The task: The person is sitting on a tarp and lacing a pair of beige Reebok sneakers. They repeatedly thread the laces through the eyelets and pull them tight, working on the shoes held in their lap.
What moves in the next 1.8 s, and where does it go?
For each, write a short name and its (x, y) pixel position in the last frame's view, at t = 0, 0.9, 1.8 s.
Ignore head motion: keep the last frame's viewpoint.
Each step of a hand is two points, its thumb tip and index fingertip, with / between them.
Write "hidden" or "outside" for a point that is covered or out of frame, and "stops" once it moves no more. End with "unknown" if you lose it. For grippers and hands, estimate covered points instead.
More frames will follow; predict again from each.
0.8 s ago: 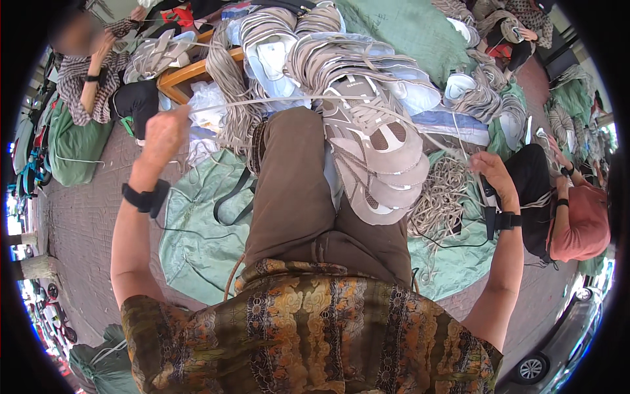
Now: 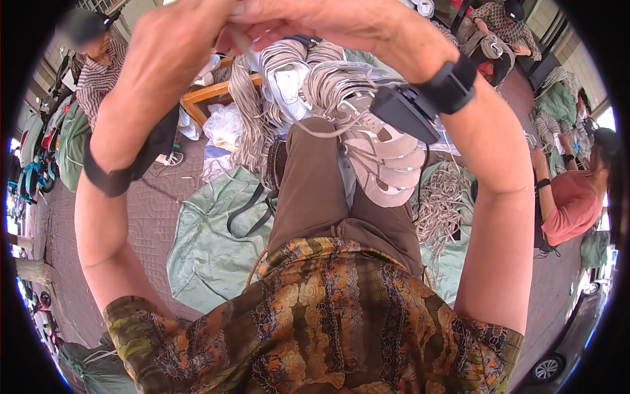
beige shoelace: (352, 120) (367, 123) (371, 129)
left hand: (202, 15)/outside (355, 79)/(362, 72) (352, 115)/(346, 110)
right hand: (228, 4)/(224, 30) (462, 42)/(448, 38) (386, 110)/(385, 110)

